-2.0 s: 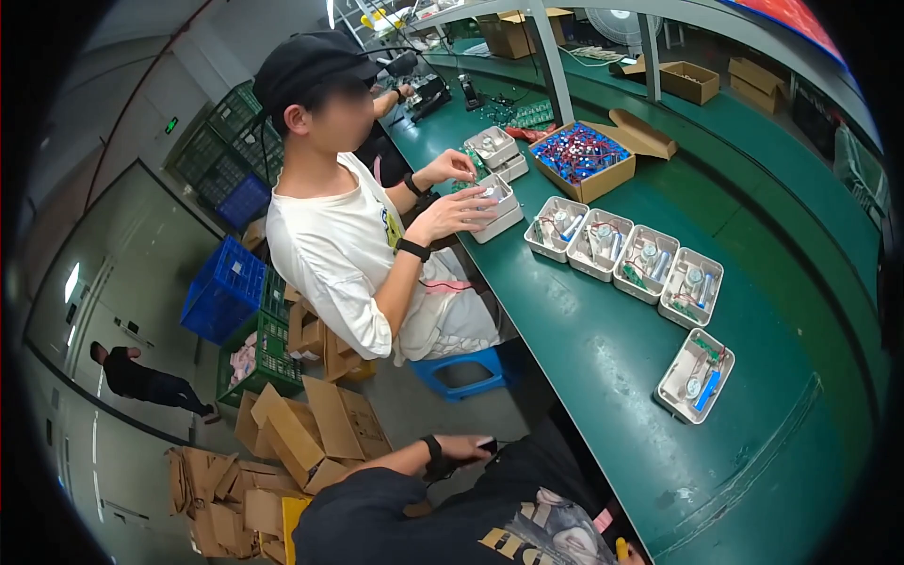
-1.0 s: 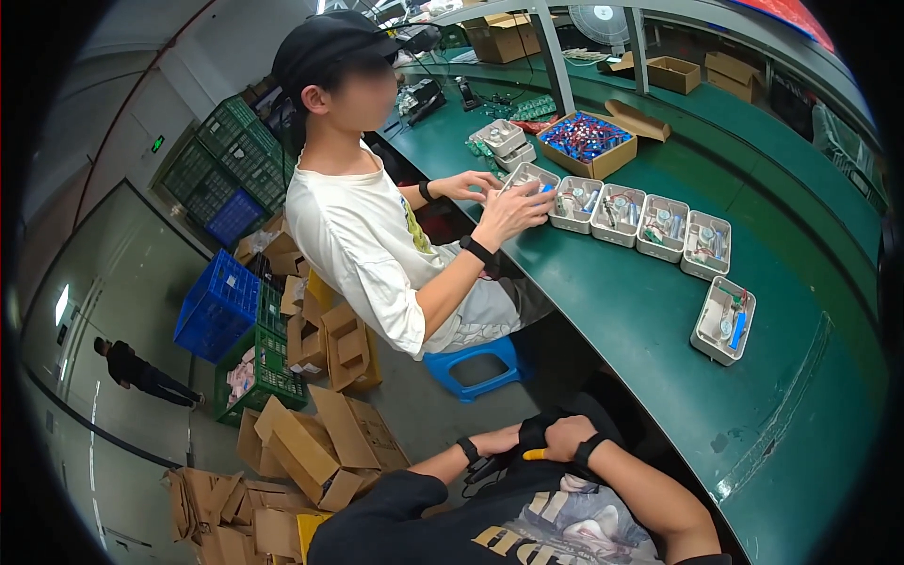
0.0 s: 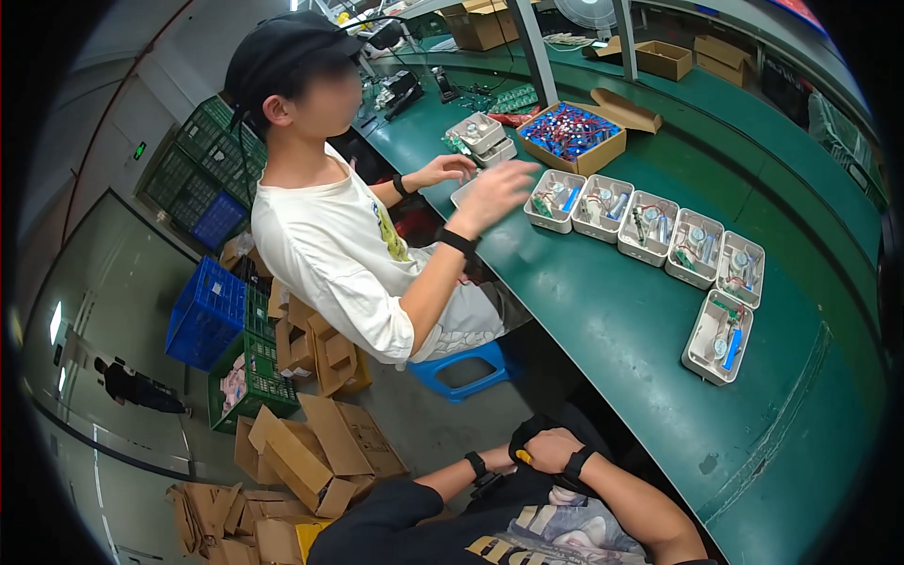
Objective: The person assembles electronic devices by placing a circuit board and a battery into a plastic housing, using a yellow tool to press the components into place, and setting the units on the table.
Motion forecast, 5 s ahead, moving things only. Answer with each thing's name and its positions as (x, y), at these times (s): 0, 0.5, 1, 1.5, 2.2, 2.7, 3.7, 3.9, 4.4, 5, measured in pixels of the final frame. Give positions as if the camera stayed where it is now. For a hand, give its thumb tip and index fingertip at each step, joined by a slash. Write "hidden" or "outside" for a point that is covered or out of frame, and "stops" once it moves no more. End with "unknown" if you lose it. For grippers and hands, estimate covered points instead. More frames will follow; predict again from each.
white plastic housing with components: (718, 336) (718, 336) (718, 336) (718, 336) (724, 342) (744, 349) (840, 282) (849, 272) stops
white plastic housing: (740, 268) (740, 268) (740, 268) (740, 268) (740, 268) (740, 268) (732, 331) (718, 325) (710, 342) (720, 347)
blue cylindrical battery: (751, 271) (751, 271) (751, 271) (751, 271) (751, 271) (751, 271) (746, 339) (730, 332) (722, 344) (756, 314)
green circuit board: (737, 287) (737, 287) (737, 287) (737, 287) (737, 287) (737, 287) (712, 339) (702, 325) (699, 332) (709, 324)
left hand: (528, 456)/(529, 458) (516, 461)/(512, 456) (509, 456)/(502, 454) (632, 360)/(638, 346) (686, 357)/(701, 324) (682, 381)/(700, 347) (683, 333)/(693, 330) (682, 320)/(690, 310) (689, 330)/(697, 311) (703, 332)/(711, 316)
right hand: (527, 456)/(537, 455) (529, 457)/(535, 457) (559, 476)/(558, 470) (743, 401)/(744, 385) (701, 417)/(707, 391) (709, 427)/(717, 405) (826, 329)/(827, 320) (734, 367)/(734, 352) (696, 377)/(707, 356) (730, 350)/(734, 347)

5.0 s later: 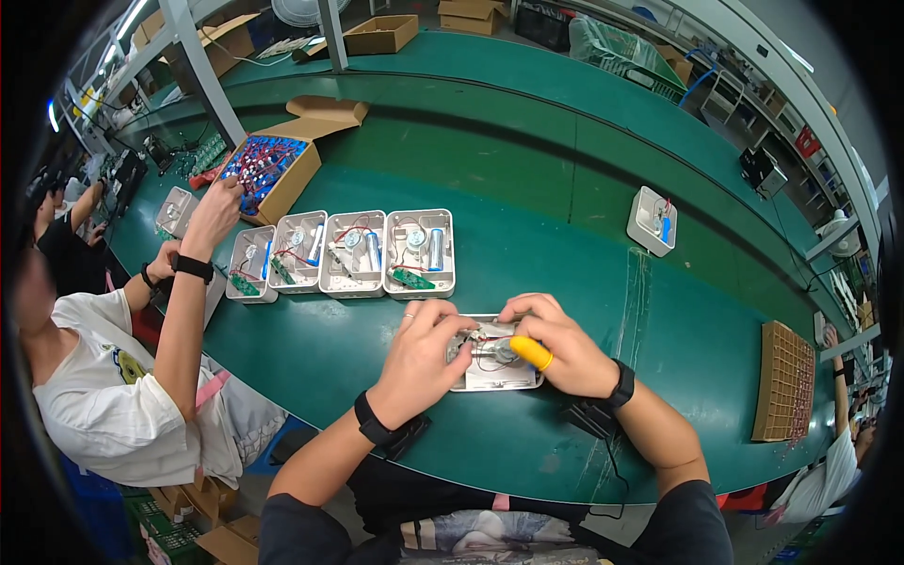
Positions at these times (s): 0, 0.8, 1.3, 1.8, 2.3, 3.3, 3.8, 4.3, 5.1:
white plastic housing: (494, 355) (494, 363) (497, 363) (495, 397) (495, 397) (494, 404) (495, 403) (497, 403) (482, 375)
blue cylindrical battery: (506, 347) (545, 296) (528, 317) stops
green circuit board: (463, 346) (484, 347) (495, 336) (477, 364) (479, 355) (471, 370) (477, 364) (479, 363) (457, 353)
left hand: (466, 345)/(469, 324) (493, 327)/(498, 298) (468, 379)/(455, 330) (472, 384)/(474, 346) (472, 382)/(474, 353) (478, 383)/(473, 367) (475, 383)/(470, 375) (474, 382)/(471, 376) (458, 372)/(448, 373)
right hand: (509, 353)/(513, 346) (519, 344)/(508, 325) (522, 339)/(519, 325) (516, 370)/(506, 355) (522, 365)/(513, 353) (517, 377)/(506, 361) (515, 376)/(506, 359) (514, 372)/(506, 365) (499, 393)/(491, 368)

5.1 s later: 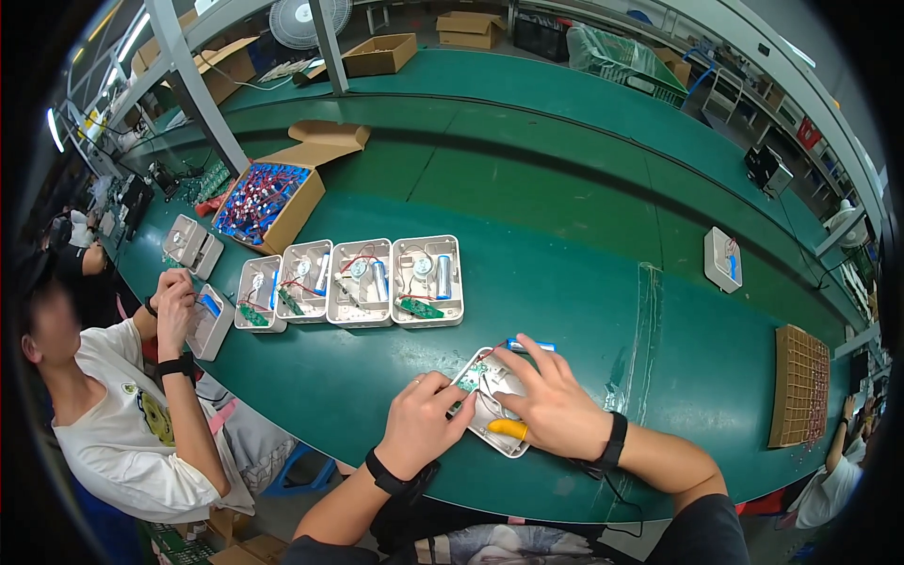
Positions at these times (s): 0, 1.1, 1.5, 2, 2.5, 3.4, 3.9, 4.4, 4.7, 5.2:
white plastic housing: (493, 403) (502, 404) (507, 408) (495, 406) (477, 373) (586, 225) (605, 220) stops
white plastic housing: (427, 280) (427, 280) (427, 280) (427, 280) (427, 280) (401, 376) (373, 381) (413, 374) (433, 373) (437, 376)
blue cylindrical battery: (533, 346) (539, 363) (524, 392) (504, 387) (492, 366) (602, 225) (620, 223) stops
blue cylindrical battery: (444, 277) (444, 277) (444, 277) (444, 277) (444, 277) (417, 388) (379, 396) (409, 385) (428, 377) (461, 363)
green circuit board: (468, 381) (466, 385) (474, 391) (458, 388) (443, 352) hidden hidden hidden hidden hidden
green circuit board: (421, 308) (421, 308) (421, 308) (421, 308) (421, 308) (382, 389) (355, 372) (406, 351) (436, 338) (419, 341)
left hand: (470, 398)/(460, 400) (479, 430)/(464, 397) (485, 435)/(470, 399) (470, 433)/(455, 400) (385, 358)/(382, 326) (379, 407)/(374, 377) (372, 375)/(367, 348) (414, 352)/(415, 334) (434, 351)/(434, 334) (413, 351)/(413, 337)
right hand: (511, 418)/(503, 394) (528, 379)/(515, 352) (525, 398)/(511, 381) (539, 413)/(524, 402) (510, 419)/(517, 416) (591, 253)/(597, 251) (404, 401)/(401, 387) (421, 403)/(422, 383) (436, 398)/(439, 380) (458, 338)/(452, 332)

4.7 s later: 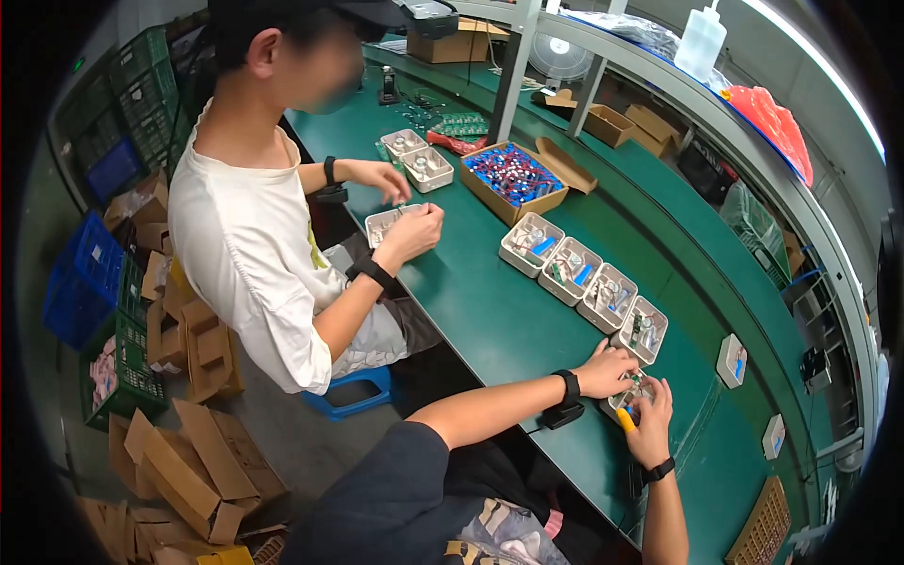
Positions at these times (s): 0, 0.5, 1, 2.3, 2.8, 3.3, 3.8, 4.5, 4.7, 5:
white plastic housing: (630, 400) (625, 404) (632, 404) (689, 440) (686, 436) (690, 445) (691, 448) (689, 429) stops
blue cylindrical battery: (649, 401) (667, 401) (686, 392) (736, 409) stops
green circuit board: (634, 379) (631, 375) (627, 372) (691, 418) (701, 404) (688, 424) (688, 425) (681, 412) stops
left hand: (629, 386)/(630, 375) (611, 379)/(612, 370) (624, 377)/(619, 373) (680, 420)/(680, 409) (664, 426)/(667, 406) (672, 436)/(682, 417) (671, 433)/(670, 429) (669, 421)/(665, 417) stops
right hand: (619, 418)/(630, 406) (656, 385)/(651, 379) (657, 383)/(658, 371) (686, 435)/(688, 423) (700, 422)/(706, 414) (691, 437)/(692, 429) (692, 436)/(690, 428) (683, 439)/(684, 433) (685, 439)/(684, 430) (682, 437)/(681, 426)

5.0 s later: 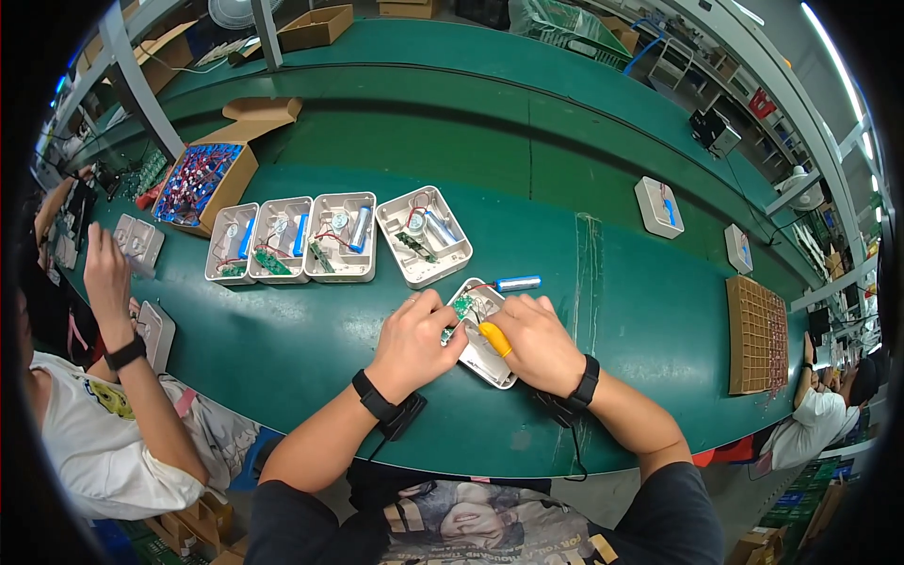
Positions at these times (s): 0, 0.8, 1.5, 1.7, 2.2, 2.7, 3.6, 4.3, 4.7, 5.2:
white plastic housing: (483, 333) (490, 328) (484, 350) (484, 350) (486, 353) (484, 351) (485, 348) (562, 263) stops
white plastic housing: (424, 236) (424, 236) (424, 236) (424, 236) (424, 236) (424, 236) (424, 236) (468, 304) (469, 305) (476, 321)
blue cylindrical battery: (517, 284) (517, 284) (507, 295) (508, 301) (499, 318) (497, 336) (500, 335) (580, 267) stops
blue cylindrical battery: (441, 229) (441, 229) (441, 229) (441, 229) (441, 229) (441, 229) (441, 229) (479, 313) (474, 322) (480, 346)
green circuit board: (458, 311) (459, 309) (456, 321) (456, 322) (457, 315) (454, 328) hidden (554, 232) stops
green circuit board: (414, 246) (414, 246) (414, 246) (414, 246) (414, 246) (414, 246) (414, 246) (442, 292) (451, 290) (456, 301)
left hand: (459, 328)/(450, 327) (461, 322)/(446, 324) (470, 329)/(443, 332) (471, 328)/(444, 330) (477, 333)/(476, 324) (473, 333)/(469, 326) (469, 324)/(466, 315) (446, 299)/(436, 294) (446, 303)/(443, 286) (461, 317)/(456, 303)
right hand: (500, 335)/(488, 321) (485, 365)/(476, 332) (513, 303)/(499, 282) (510, 315)/(506, 292) (496, 331)/(498, 307) (500, 331)/(490, 312) (491, 332)/(488, 312) (576, 262)/(568, 249) (485, 340)/(473, 320) (474, 360)/(479, 332)

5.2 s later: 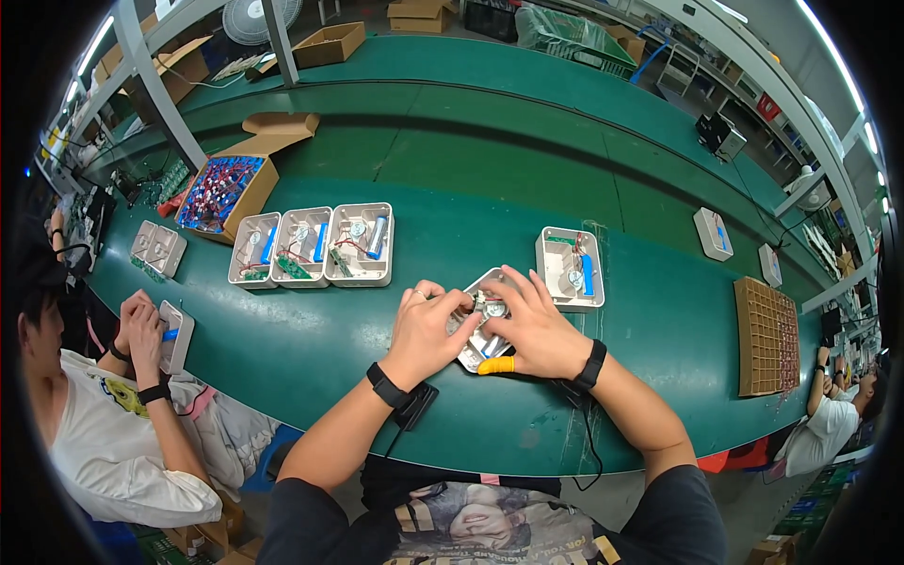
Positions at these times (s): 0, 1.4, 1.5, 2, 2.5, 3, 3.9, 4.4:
white plastic housing: (484, 321) (480, 364) (480, 364) (480, 364) (480, 364) (480, 364) (477, 348) (473, 349)
blue cylindrical battery: (490, 347) (522, 279) (517, 274) (517, 298) hidden hidden (527, 288) (527, 288)
green circuit board: (468, 304) (473, 331) (468, 331) (492, 324) (486, 317) (484, 324) (474, 311) (472, 321)
left hand: (473, 320)/(468, 307) (465, 335)/(477, 322) (463, 335)/(479, 317) (483, 315)/(482, 307) (485, 304)/(485, 299) (482, 314)/(489, 302) (451, 345)/(440, 290) (461, 356)/(460, 298)
right hand: (485, 361)/(490, 335) (538, 279)/(536, 274) (533, 284)/(536, 275) (522, 321)/(515, 311) (525, 322)/(506, 316) (507, 329)/(498, 318) (503, 331)/(499, 320) (509, 346)/(506, 332)

